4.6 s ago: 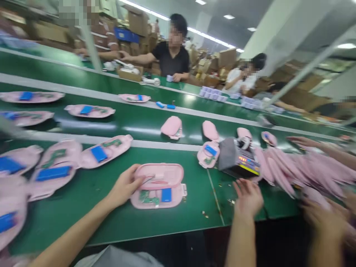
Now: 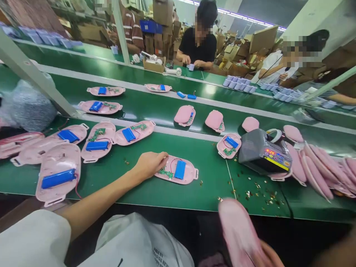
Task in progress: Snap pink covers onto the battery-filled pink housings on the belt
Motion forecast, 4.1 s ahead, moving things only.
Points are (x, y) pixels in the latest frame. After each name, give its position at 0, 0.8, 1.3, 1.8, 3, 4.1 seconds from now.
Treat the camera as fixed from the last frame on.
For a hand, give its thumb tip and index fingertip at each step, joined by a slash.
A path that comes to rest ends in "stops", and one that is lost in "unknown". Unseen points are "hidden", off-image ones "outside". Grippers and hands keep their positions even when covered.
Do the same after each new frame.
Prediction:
pink cover: hidden (178, 153) (168, 155) (166, 155) (174, 150) (159, 153)
left hand: (165, 158)/(165, 159) (162, 153)/(163, 151) (165, 161)/(166, 154) (166, 158)/(166, 158) (169, 154)/(173, 150) (163, 158)/(166, 156)

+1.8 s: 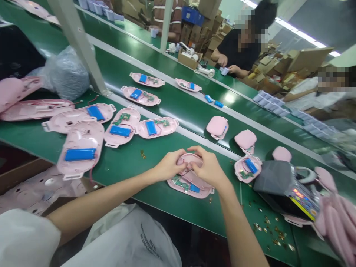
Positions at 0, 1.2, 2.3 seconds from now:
pink cover: (191, 165) (200, 162) (181, 159)
left hand: (184, 164)/(183, 163) (187, 160)/(190, 156) (180, 162)/(183, 161)
right hand: (191, 163)/(185, 151) (229, 174)/(225, 175) (187, 155)/(187, 160)

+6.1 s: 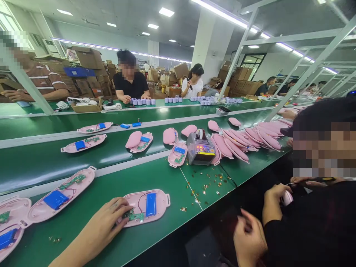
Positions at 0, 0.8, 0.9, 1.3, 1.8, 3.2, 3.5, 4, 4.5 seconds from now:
pink cover: hidden hidden hidden hidden hidden (141, 189) (142, 189) (141, 191) (134, 195)
left hand: (127, 220)/(134, 212) (119, 215)/(125, 209) (121, 216)/(127, 210) (140, 215)/(140, 219) (130, 203)/(128, 203) (127, 199)/(123, 192) (130, 197)/(125, 194) (130, 198)/(125, 196) (127, 201)/(128, 195)

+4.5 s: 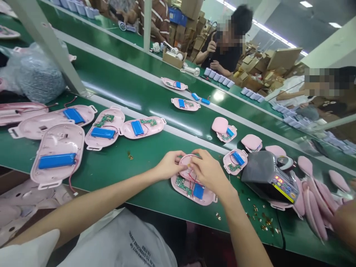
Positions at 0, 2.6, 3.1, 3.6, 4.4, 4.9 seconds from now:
pink cover: (192, 166) (175, 104) stops
pink housing with battery: (185, 105) (205, 115) (189, 165) (183, 168) (170, 174) (169, 179)
pink cover: hidden hidden hidden (214, 179) (220, 182) (189, 172)
left hand: (188, 168)/(188, 162) (212, 117)/(205, 106) (187, 173)/(181, 156) unknown

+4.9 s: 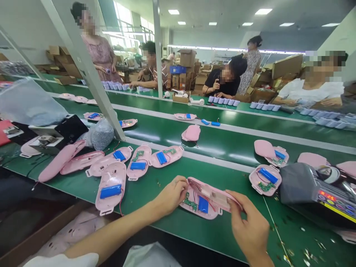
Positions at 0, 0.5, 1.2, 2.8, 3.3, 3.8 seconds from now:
pink cover: (214, 194) (211, 195) (207, 187) hidden hidden (192, 183)
left hand: (183, 190)/(187, 193) (189, 183)/(187, 177) (181, 187)/(184, 182) unknown
right hand: (233, 203)/(228, 198) (227, 202)/(229, 198) (222, 189)/(226, 186) outside outside/(352, 228) (346, 222)/(343, 229)

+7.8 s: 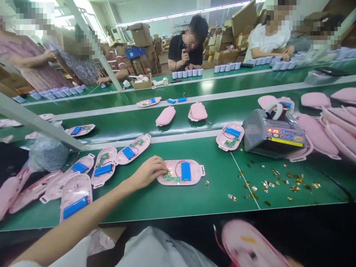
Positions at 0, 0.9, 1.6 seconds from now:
pink housing with battery: (181, 172) (168, 179) (168, 179)
pink cover with yellow tape: (253, 245) (172, 164) (170, 162)
left hand: (165, 172)/(169, 172) (160, 165)/(163, 159) (162, 161)/(162, 161)
right hand: (244, 221)/(244, 213) (173, 158)/(177, 157) (185, 151)/(184, 147)

